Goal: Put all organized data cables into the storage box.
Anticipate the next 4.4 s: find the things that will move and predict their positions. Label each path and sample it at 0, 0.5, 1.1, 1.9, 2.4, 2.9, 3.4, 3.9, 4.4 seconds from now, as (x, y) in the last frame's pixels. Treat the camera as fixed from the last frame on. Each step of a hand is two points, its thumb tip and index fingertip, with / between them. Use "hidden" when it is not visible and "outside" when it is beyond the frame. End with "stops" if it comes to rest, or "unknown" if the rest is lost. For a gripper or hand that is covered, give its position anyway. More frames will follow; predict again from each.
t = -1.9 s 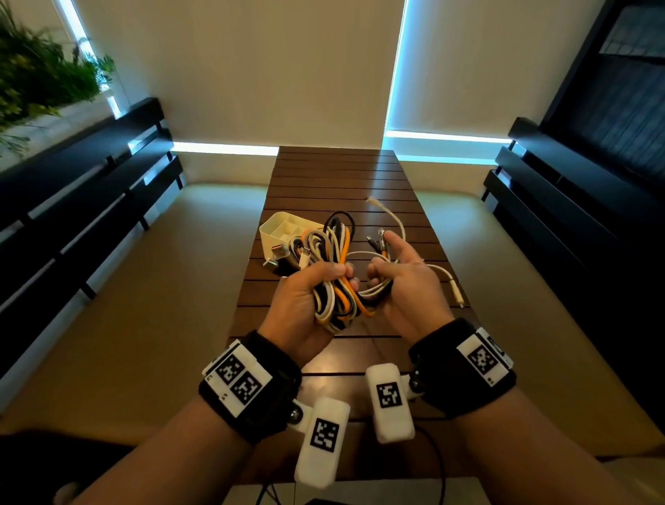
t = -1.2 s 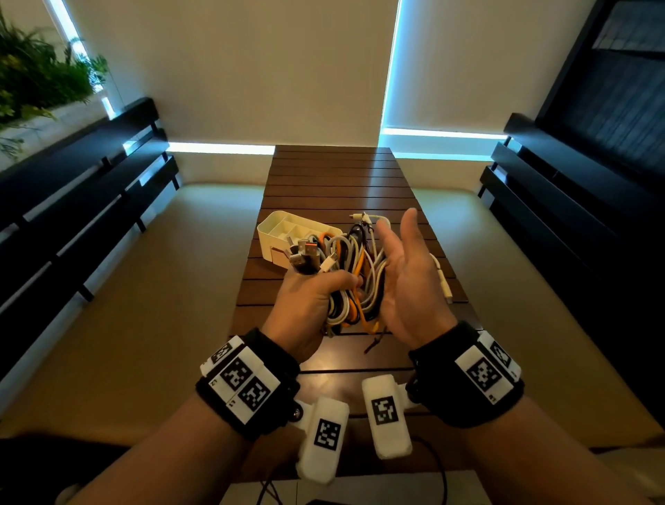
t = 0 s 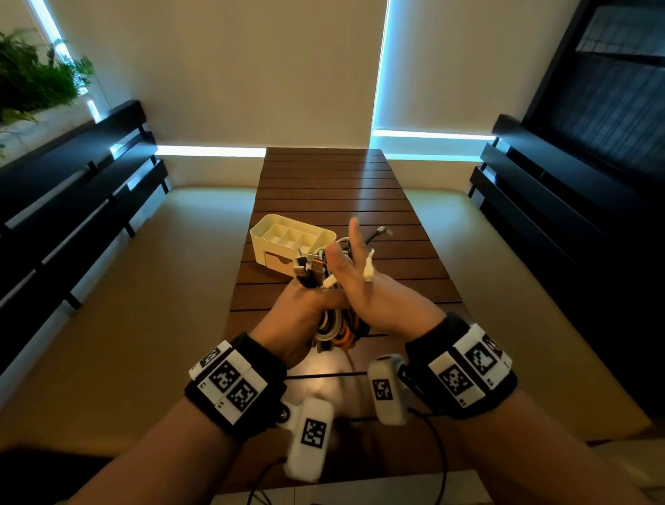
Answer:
bundle of white, black and orange data cables: (335, 292) (308, 273) (313, 268) (309, 263) (310, 272) (306, 269) (309, 264) (333, 272) (336, 272)
left hand: (353, 298)/(363, 277) (325, 272)/(330, 273) (329, 262)/(336, 254) (327, 261)/(333, 255) (330, 274)/(331, 257) (324, 273)/(336, 253) (328, 269)/(334, 251) (356, 277)/(359, 251) (361, 280)/(366, 260)
right hand: (329, 238)/(353, 215) (356, 261)/(349, 237) (343, 264)/(338, 244) (363, 242)/(348, 250) (324, 248)/(328, 219) (364, 242)/(343, 219) (358, 235)/(334, 244) (369, 221)/(341, 223) (365, 216)/(330, 235)

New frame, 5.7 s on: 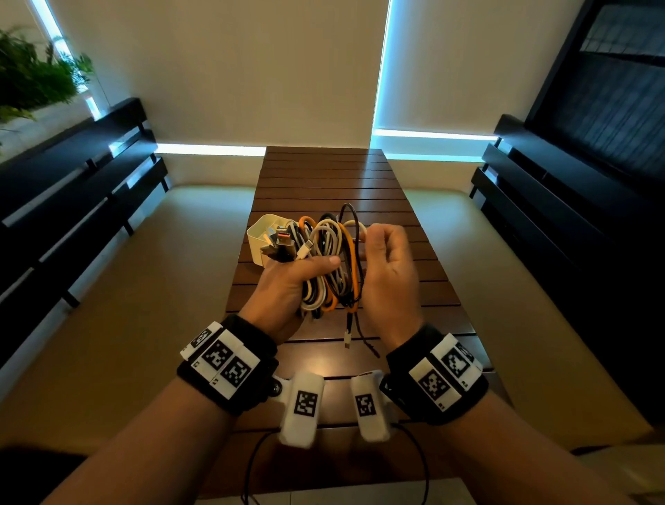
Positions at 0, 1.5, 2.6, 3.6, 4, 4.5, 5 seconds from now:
bundle of white, black and orange data cables: (324, 262) (314, 259) (301, 250) (296, 264) (303, 267) (304, 264) (307, 263)
left hand: (336, 261)/(340, 241) (337, 264)/(344, 247) (319, 244)/(329, 231) (307, 254)/(322, 246) (319, 259)/(331, 252) (315, 255)/(326, 244) (322, 257)/(332, 246)
right hand: (370, 223)/(360, 235) (337, 247)/(339, 257) (343, 248)/(337, 241) (347, 256)/(355, 242) (360, 246)/(390, 228) (345, 255)/(329, 234) (339, 253)/(339, 240)

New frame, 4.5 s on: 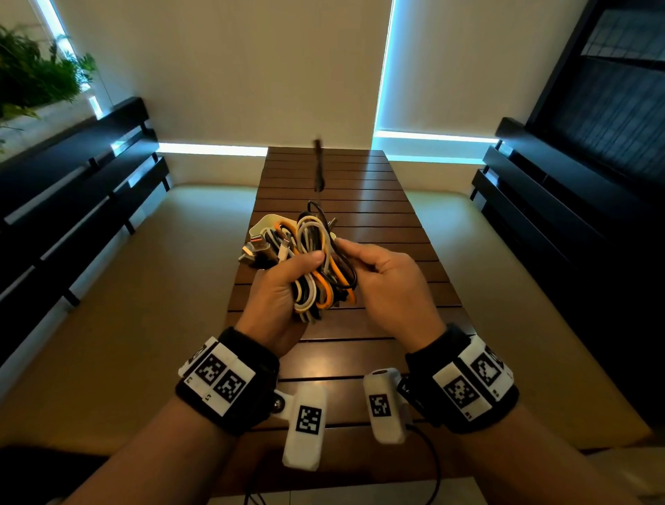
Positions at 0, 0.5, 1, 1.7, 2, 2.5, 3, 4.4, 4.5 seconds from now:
bundle of white, black and orange data cables: (310, 263) (312, 262) (307, 259) (315, 265) (305, 259) (298, 260) (269, 247) (318, 276) (318, 274)
left hand: (320, 255)/(331, 244) (328, 257)/(337, 245) (320, 252)/(334, 240) (332, 262)/(336, 249) (320, 250)/(325, 242) (313, 258)/(322, 241) (283, 237)/(298, 228) (331, 275)/(336, 254) (335, 277)/(334, 254)
right hand: (350, 255)/(335, 234) (344, 253)/(345, 240) (354, 245)/(333, 241) (335, 256)/(346, 254) (336, 246)/(362, 252) (355, 239)/(343, 235) (342, 314)/(332, 291) (361, 240)/(364, 238) (365, 241)/(366, 238)

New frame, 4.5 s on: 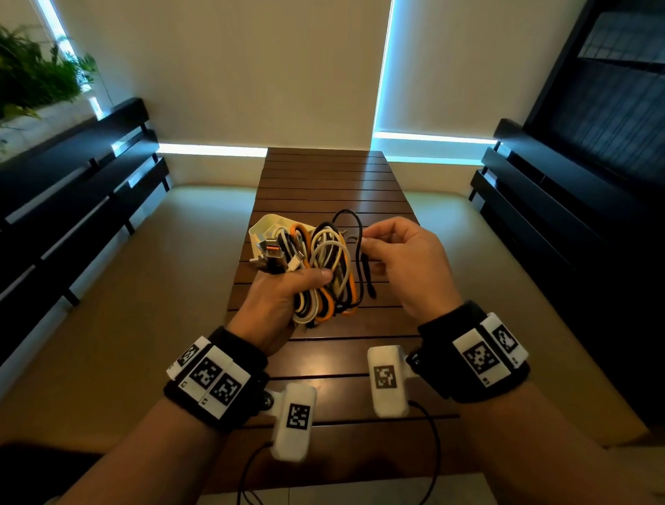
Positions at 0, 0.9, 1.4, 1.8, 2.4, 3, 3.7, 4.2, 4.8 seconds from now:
bundle of white, black and orange data cables: (316, 272) (315, 273) (318, 280) (325, 273) (341, 272) (347, 298) (279, 261) (250, 262) (260, 262)
cream storage box with compartments: (270, 229) (270, 229) (270, 229) (270, 229) (270, 229) (270, 229) (300, 238) (297, 245) (316, 271)
small pinkish drawer: hidden hidden hidden hidden hidden (311, 262) (298, 266) (293, 268) (305, 300)
left hand: (333, 274)/(332, 252) (326, 274)/(332, 252) (333, 277)/(333, 259) (338, 271)/(341, 254) (362, 270)/(359, 255) (370, 287)/(357, 269) (291, 253)/(294, 248) (256, 253)/(262, 253) (269, 250)/(273, 246)
right hand: (362, 239)/(363, 236) (346, 242)/(340, 244) (334, 256)/(335, 263) (345, 259)/(352, 260) (349, 258)/(371, 260) (384, 309)/(361, 279) (313, 269)/(311, 269) (313, 267)/(316, 259) (326, 287)/(331, 288)

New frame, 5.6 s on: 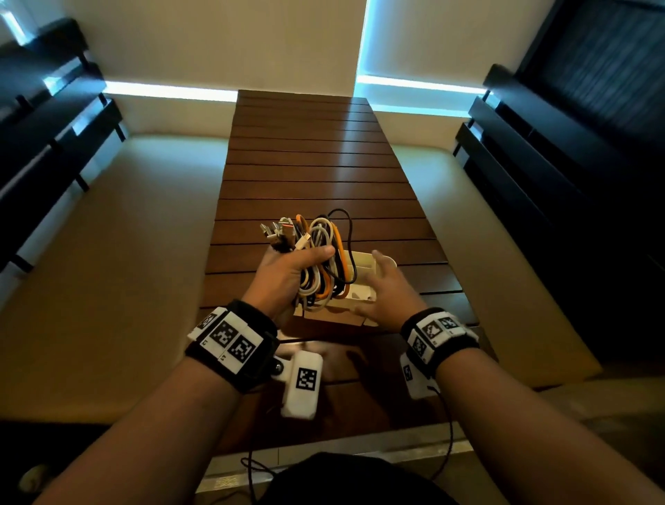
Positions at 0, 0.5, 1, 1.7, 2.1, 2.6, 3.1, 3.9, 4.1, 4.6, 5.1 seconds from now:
bundle of white, black and orange data cables: (316, 260) (316, 268) (314, 269) (307, 275) (317, 287) (367, 319) (366, 323) (351, 330) stops
cream storage box with compartments: (356, 278) (364, 273) (350, 261) stops
small pinkish drawer: (338, 314) (344, 314) (344, 315) (347, 323) (349, 332) (366, 350) (346, 327) stops
left hand: (328, 252)/(330, 242) (327, 259)/(330, 249) (326, 260)/(328, 248) (322, 269)/(323, 255) (333, 284)/(327, 267) (373, 334)/(362, 290) (365, 339)/(360, 298) (358, 349)/(355, 287) (361, 336)/(353, 296) (351, 334)/(341, 309) (344, 351)/(338, 314)
right hand: (351, 309)/(353, 272) (370, 308)/(360, 273) (369, 319)/(364, 315) (366, 335)/(366, 324) (370, 352)/(372, 351) (371, 357)/(374, 355) (373, 344)/(385, 323) (355, 336)/(352, 311) (357, 335)/(354, 314) (349, 338)/(352, 300) (358, 345)/(349, 319)

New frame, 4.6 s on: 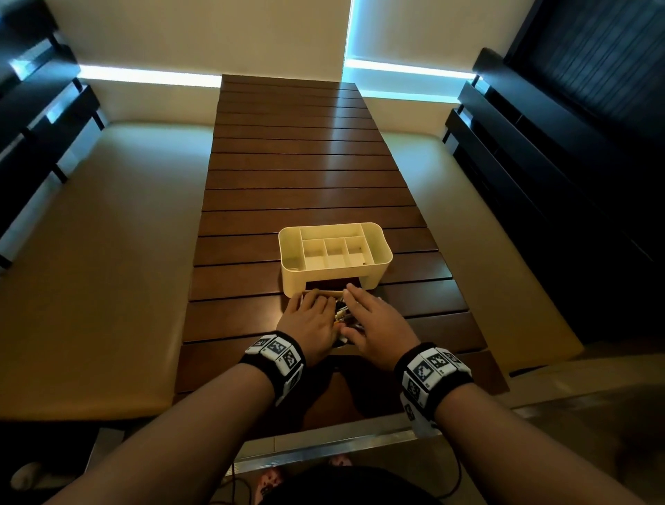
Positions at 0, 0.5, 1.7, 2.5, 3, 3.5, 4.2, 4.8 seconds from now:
left hand: (342, 324)/(332, 299) (336, 340)/(330, 304) (350, 342)/(340, 297) (348, 320)/(335, 289) (344, 320)/(339, 289) (342, 316)/(337, 293) (345, 315)/(336, 289) (340, 317)/(334, 290)
right hand: (341, 327)/(344, 289) (350, 335)/(341, 308) (347, 318)/(344, 292) (354, 320)/(361, 296) (352, 319)/(355, 309) (366, 308)/(363, 307) (356, 297)/(356, 299) (343, 315)/(345, 315)

